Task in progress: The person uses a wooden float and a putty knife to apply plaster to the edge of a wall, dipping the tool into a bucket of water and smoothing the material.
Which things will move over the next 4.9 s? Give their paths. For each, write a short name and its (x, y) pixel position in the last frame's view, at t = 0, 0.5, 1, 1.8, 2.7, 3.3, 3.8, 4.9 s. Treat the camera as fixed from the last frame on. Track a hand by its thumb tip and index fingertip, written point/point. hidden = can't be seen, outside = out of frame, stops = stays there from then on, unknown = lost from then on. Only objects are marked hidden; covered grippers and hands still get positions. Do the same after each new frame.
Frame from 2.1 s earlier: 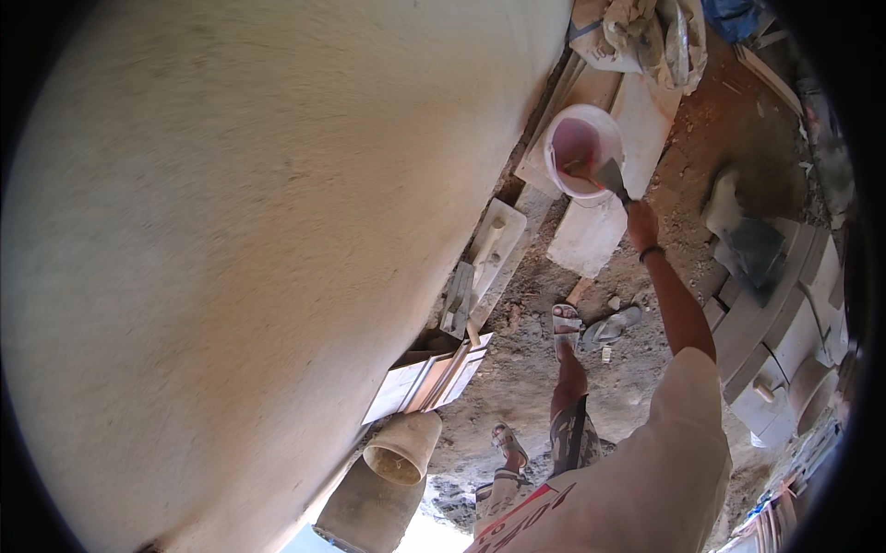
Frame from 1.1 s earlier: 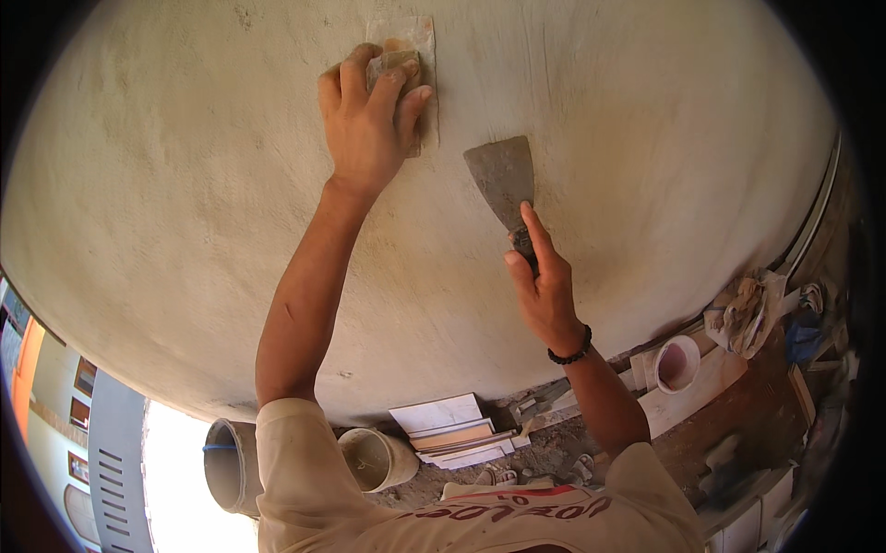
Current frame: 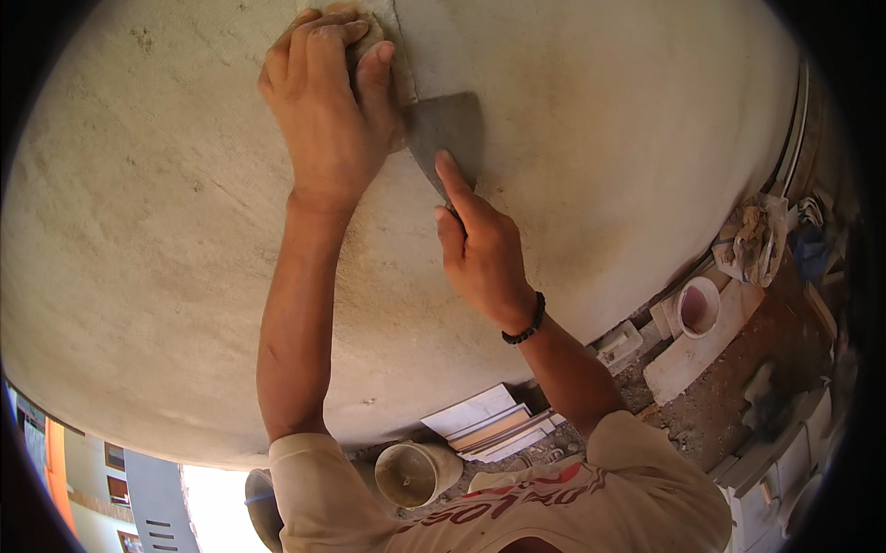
rectangular plastering float with wooden handle: (360, 66) (360, 64) (357, 56) (351, 48) (285, 81) (280, 79) (288, 79) (292, 91)
metal putty knife with dark handle: (447, 149) (449, 151) (456, 144) (444, 80) (532, 46) (435, 105) (427, 5) (416, 80)
left hand: (394, 41)/(371, 27) (385, 41)/(366, 28) (388, 42)/(369, 27) (386, 42)/(366, 24) (303, 105)/(317, 62) (298, 98)/(324, 65) (312, 104)/(329, 74) (346, 119)/(291, 75)
right hand: (443, 208)/(444, 149) (441, 205)/(448, 144) (449, 200)/(455, 141) (444, 144)/(445, 81) (539, 125)/(538, 52) (435, 162)/(430, 104) (436, 72)/(433, 19) (453, 140)/(416, 89)

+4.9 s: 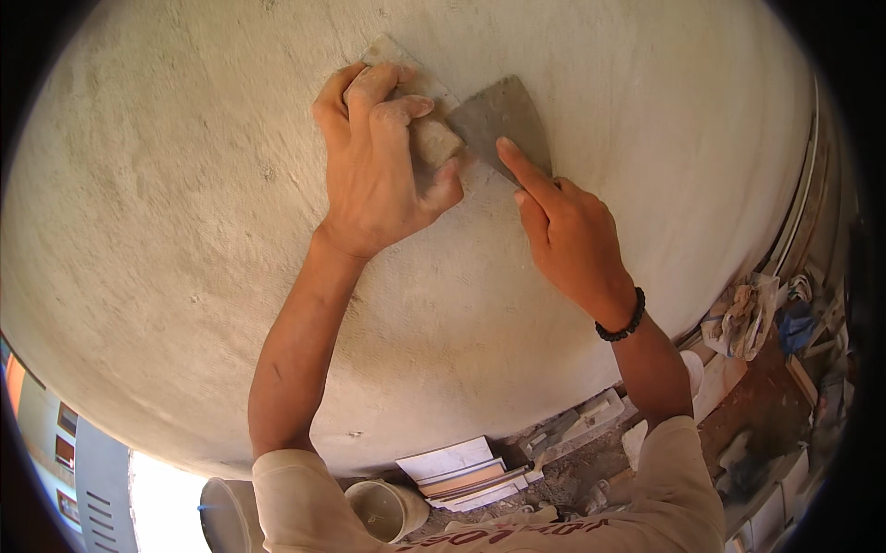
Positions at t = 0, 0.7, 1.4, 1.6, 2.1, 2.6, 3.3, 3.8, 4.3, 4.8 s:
metal putty knife with dark handle: (508, 138) (469, 89) (460, 77) (538, 164) (452, 68) (569, 235) (526, 166) (540, 173) (582, 188) (552, 171)
left hand: (449, 156)/(423, 98) (441, 158)/(391, 55) (437, 159)/(372, 53) (439, 156)/(382, 52) (443, 158)/(385, 53) (453, 154)/(453, 94) (445, 146)/(436, 94) (449, 147)/(445, 92) stops
right hand: (526, 199)/(509, 147) (507, 160)/(486, 107) (496, 142)/(472, 88) (551, 214)/(536, 169) (489, 140)/(464, 87) (572, 288)/(575, 240) (541, 230)/(544, 195) (551, 226)/(549, 203) (553, 216)/(552, 190) (558, 217)/(555, 193)

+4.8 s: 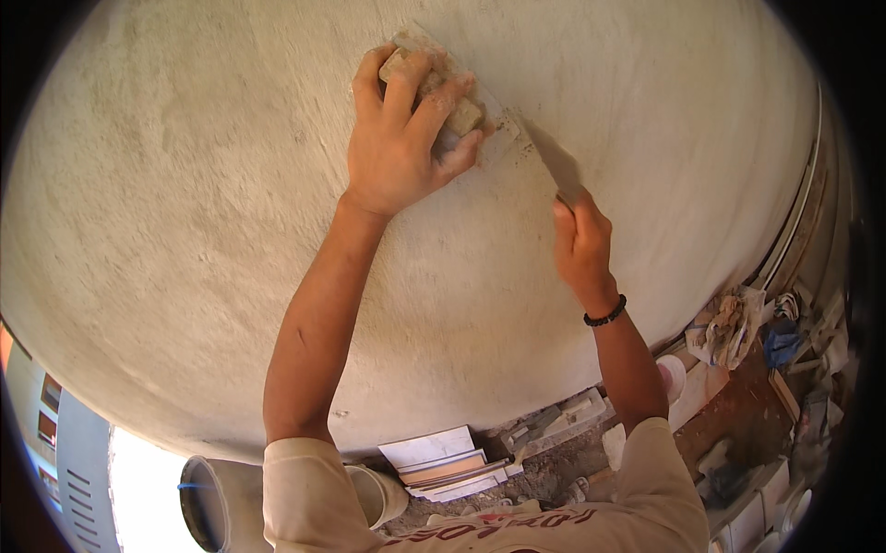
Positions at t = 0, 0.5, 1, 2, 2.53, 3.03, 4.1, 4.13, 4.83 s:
rectangular plastering float with wooden handle: (443, 95) (442, 97) (455, 105) (540, 342) (516, 370) (521, 381) (488, 406) (486, 407) (531, 433)
metal putty knife with dark handle: (554, 162) (536, 151) (618, 208) (587, 435) (589, 387) (555, 349) (586, 308) (583, 316) (635, 350)
left hand: (465, 136)/(471, 84) (464, 136)/(470, 86) (470, 141)/(482, 89) (516, 351)/(536, 339) (497, 389)/(514, 365) (501, 392)/(515, 368) (462, 414)/(494, 400) (457, 415)/(490, 402) (504, 430)/(536, 411)
right hand: (557, 203)/(556, 182) (555, 197)/(554, 177) (603, 250)/(598, 260) (611, 452)/(607, 434) (611, 422)/(609, 388) (573, 396)/(565, 353) (590, 358)/(586, 310) (589, 366)/(586, 318) (622, 398)/(629, 337)

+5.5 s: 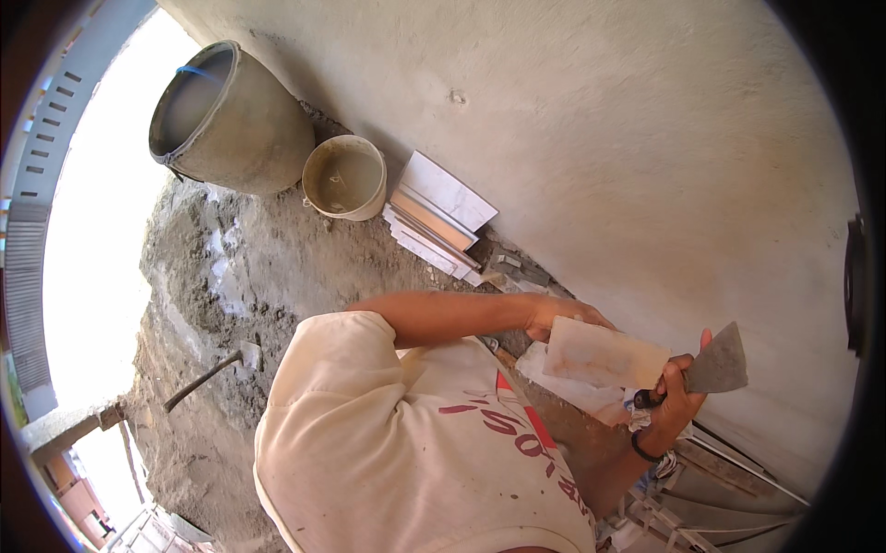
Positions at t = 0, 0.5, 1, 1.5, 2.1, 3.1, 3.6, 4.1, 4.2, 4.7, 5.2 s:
rectangular plastering float with wooden handle: (604, 354) (492, 272) (393, 276) (398, 311) (443, 292) (435, 279) (444, 293) (443, 295) (442, 293) (441, 296) (478, 316)
metal putty knife with dark handle: (709, 368) (579, 375) (524, 405) (587, 367) (599, 364) hidden hidden hidden hidden hidden hidden
long dark steel finishing trowel: (519, 269) (519, 269) (519, 269) (519, 269) (519, 269) (519, 269) (516, 284) hidden hidden hidden (528, 297)
pointed trowel with wooden handle: hidden (492, 276) (492, 276) (492, 276) (492, 276) (495, 282) (492, 285) hidden hidden hidden (496, 296)
left hand: (597, 343)/(613, 348) (495, 265)/(490, 267) (397, 264)/(391, 272) (404, 302)/(391, 304) (446, 296)/(440, 285) (432, 277)/(431, 277) (439, 291)/(440, 292) (439, 290)/(441, 292) (437, 288)/(439, 290) (437, 292)/(440, 290) (466, 314)/(490, 310)
right hand: (673, 364)/(706, 334) (568, 388)/(585, 376) (518, 410)/(520, 410) (582, 378)/(584, 379) (595, 369)/(591, 370) (511, 275)/(510, 286) (502, 292)/(503, 294) unknown

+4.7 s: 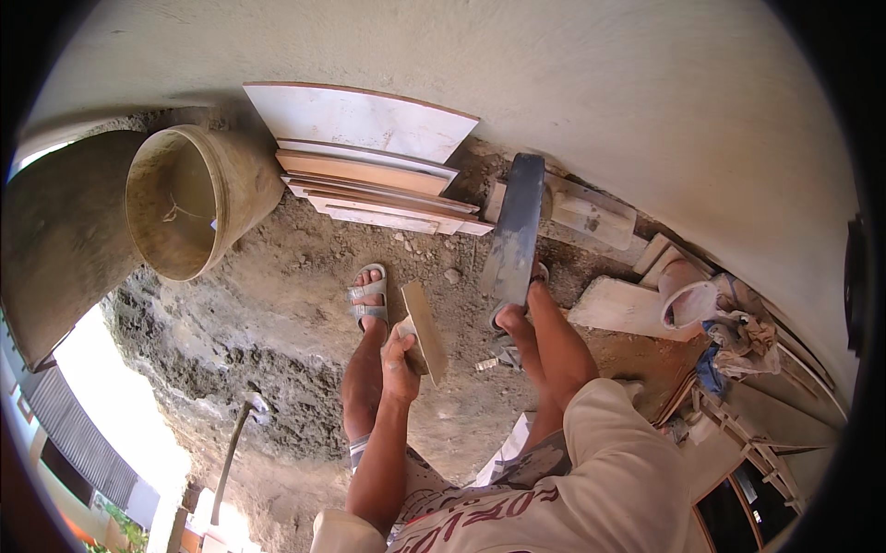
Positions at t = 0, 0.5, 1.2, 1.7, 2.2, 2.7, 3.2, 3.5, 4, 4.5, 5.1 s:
rectangular plastering float with wooden handle: (422, 333) (501, 442) (313, 509) outside outside outside (372, 549) (375, 527) (385, 537) outside outside
long dark steel finishing trowel: hidden (618, 430) (702, 367) (748, 333) outside outside outside (412, 543) outside outside outside
pointed trowel with wooden handle: hidden (534, 386) (258, 448) (192, 512) (190, 552) outside (407, 546) (398, 542) outside outside outside
left hand: (411, 336)/(417, 317) (473, 452)/(525, 419) (298, 522)/(310, 488) outside/(215, 546) outside outside outside/(377, 543) (380, 541)/(387, 525) (381, 550)/(395, 537) outside outside

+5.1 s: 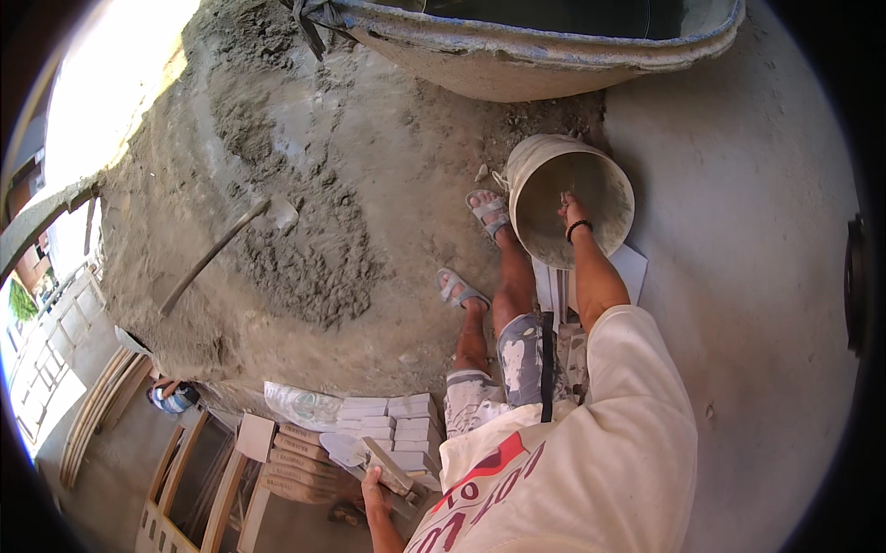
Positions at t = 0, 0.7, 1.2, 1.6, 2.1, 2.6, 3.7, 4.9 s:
rectangular plastering float with wooden handle: (388, 466) (403, 459) (404, 457) (405, 454) (409, 455) (422, 449) (450, 468) (427, 459)
long dark steel finishing trowel: (396, 496) (404, 488) (400, 484) (402, 477) (413, 480) (425, 479) (459, 498) (433, 479)
pointed trowel with wooden handle: (349, 452) (367, 448) (365, 446) (366, 441) (367, 444) (381, 441) (412, 465) (392, 457)
small cement-stained pail with pinkish rim: hidden (564, 199) (563, 199) (565, 203) (566, 206) (573, 210) (575, 205) (584, 218)
left hand: (377, 469)/(380, 461) (392, 464)/(394, 460) (392, 462)/(395, 457) (396, 459)/(402, 453) (399, 460)/(405, 452) (412, 457)/(418, 448) (440, 475)/(445, 467) (424, 466)/(428, 462)
right hand: (564, 192)/(562, 195) (578, 201)/(572, 203) (581, 198)/(585, 185) (591, 200)/(588, 184) (593, 191)/(588, 180) (602, 191)/(596, 180) (595, 161)/(601, 172) (629, 208)/(626, 186)

